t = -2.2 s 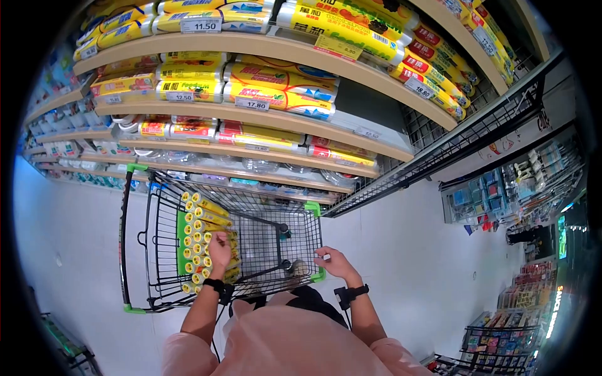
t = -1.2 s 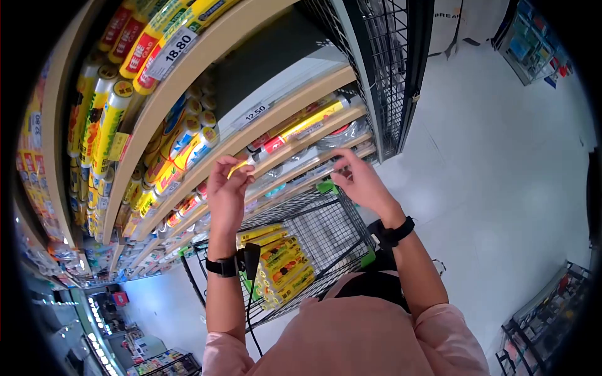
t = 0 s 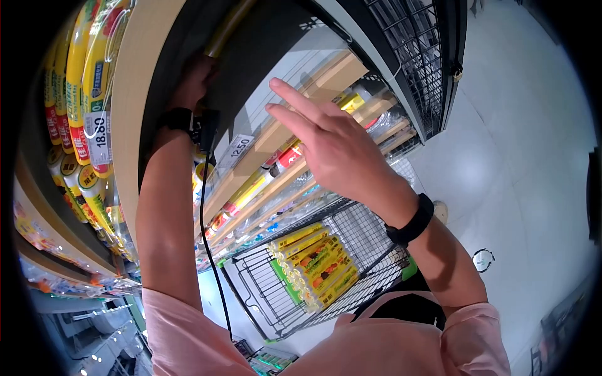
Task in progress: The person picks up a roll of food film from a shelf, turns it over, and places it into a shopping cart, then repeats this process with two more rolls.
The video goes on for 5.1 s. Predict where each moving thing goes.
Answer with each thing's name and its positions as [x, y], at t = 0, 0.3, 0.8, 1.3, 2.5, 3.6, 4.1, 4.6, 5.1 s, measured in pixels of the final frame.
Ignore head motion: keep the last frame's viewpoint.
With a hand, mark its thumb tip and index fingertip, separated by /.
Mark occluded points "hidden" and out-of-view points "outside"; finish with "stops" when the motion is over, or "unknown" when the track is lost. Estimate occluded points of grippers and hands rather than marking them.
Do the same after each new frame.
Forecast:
yellow food film roll with green lettering: [226, 33] [230, 31] [229, 37] [236, 41] [328, 227] [301, 289] [300, 292] [311, 293] [331, 295]
left hand: [216, 56]/[214, 53] [220, 62]/[216, 55] [216, 69]/[208, 62] [229, 73]/[213, 74] [283, 311]/[263, 292] [264, 350]/[244, 338] [265, 348]/[247, 336] [279, 347]/[259, 337] [303, 350]/[284, 339]
right hand: [313, 140]/[282, 110] [313, 136]/[284, 111] [312, 139]/[284, 112] [298, 149]/[274, 121] [299, 298]/[300, 278] [273, 332]/[260, 323] [274, 339]/[257, 329] [282, 342]/[269, 333] [310, 342]/[295, 329]

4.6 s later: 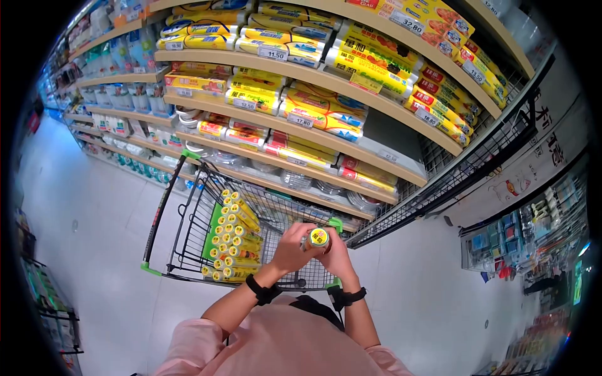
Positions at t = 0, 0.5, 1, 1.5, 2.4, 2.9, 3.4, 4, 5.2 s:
yellow food film roll with green lettering: [317, 240] [330, 257] [287, 246] [255, 207] [246, 203] [197, 197] stops
wire shopping cart with green trim: [254, 232] [254, 232] [254, 232] [254, 232] [254, 232] [254, 232] [254, 232] [254, 235] [243, 246]
left hand: [321, 250]/[315, 229] [329, 266]/[323, 248] [287, 250]/[279, 236] [256, 211]/[248, 204] [244, 209]/[245, 198] [258, 219]/[255, 225] [273, 268]/[271, 256] [255, 291]/[252, 289] [239, 293]/[232, 281]
right hand: [312, 251]/[319, 233] [324, 267]/[327, 247] [325, 264]/[326, 253] [325, 263]/[328, 257] [316, 263]/[321, 258] [319, 263]/[323, 258] [340, 277]/[341, 273] [331, 294]/[331, 288] [312, 289]/[309, 283]

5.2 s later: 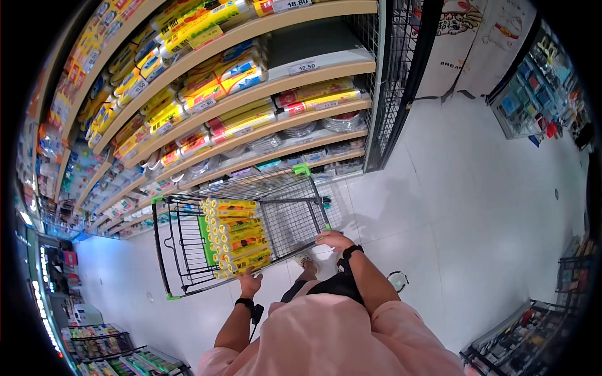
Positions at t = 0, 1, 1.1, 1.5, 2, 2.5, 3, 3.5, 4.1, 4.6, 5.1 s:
yellow food film roll with red and blue print: [220, 77] [220, 77] [220, 77] [220, 77] [220, 77] [218, 79] [219, 81] [227, 81] [198, 161] [184, 177] [173, 173]
wire shopping cart with green trim: [246, 232] [221, 237] [220, 235] [203, 238] stops
left hand: [261, 276]/[252, 268] [230, 276]/[232, 272] [229, 276]/[232, 272] [231, 249]/[231, 245] [225, 187]/[226, 180] [230, 177]/[229, 170] [236, 175]/[234, 170] [228, 180]/[226, 174] [146, 181]/[156, 172] [149, 206]/[145, 196] [141, 209]/[135, 194]
right hand: [317, 244]/[316, 238] [302, 215]/[302, 213] [297, 209]/[297, 206] [281, 196]/[283, 188] [267, 145]/[268, 135] [247, 71]/[246, 54] [240, 71]/[245, 54] [245, 65]/[253, 60] [207, 153]/[214, 134] [194, 159]/[194, 160] [176, 161]/[177, 156]

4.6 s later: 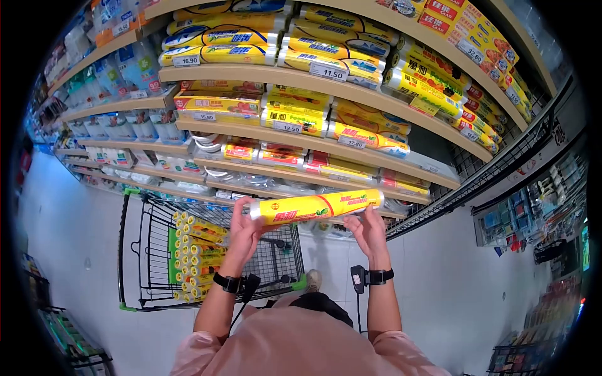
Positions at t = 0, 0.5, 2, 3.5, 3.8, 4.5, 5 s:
yellow food film roll with red and blue print: [317, 206] [319, 198] [322, 202] [320, 210] [318, 213] [305, 199] [305, 199]
left hand: [262, 219]/[254, 201] [262, 221]/[249, 192] [287, 235]/[271, 201] [306, 243]/[289, 212] [304, 243]/[288, 210] [251, 227]/[240, 204] [256, 227]/[237, 203]
right hand: [371, 206]/[357, 203] [362, 199]/[348, 189] [361, 193]/[347, 181] [348, 195]/[327, 188] [346, 196]/[325, 190] [337, 201]/[338, 185] [337, 209]/[339, 187]

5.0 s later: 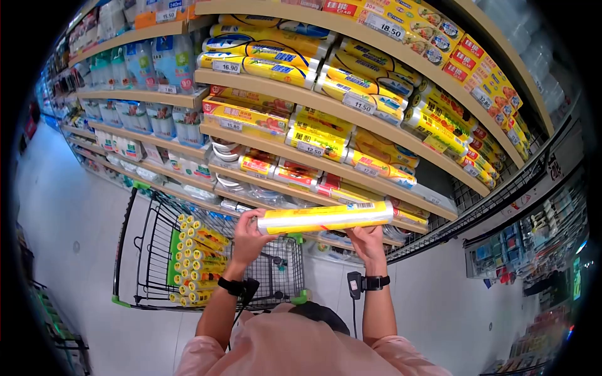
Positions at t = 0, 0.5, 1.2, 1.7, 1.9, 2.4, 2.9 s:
yellow food film roll with red and blue print: [325, 217] [322, 218] [323, 229] [317, 242] [311, 244] [334, 242] [345, 256]
left hand: [278, 238]/[263, 213] [278, 237]/[265, 211] [281, 242]/[271, 220] [326, 256]/[310, 226] [319, 239]/[300, 217] [299, 227]/[297, 222] [317, 269]/[300, 247]
right hand: [357, 228]/[359, 209] [352, 230]/[352, 212] [317, 242]/[329, 216] [305, 261]/[317, 237] [312, 271]/[318, 241] [361, 267]/[367, 243] [373, 256]/[374, 240]

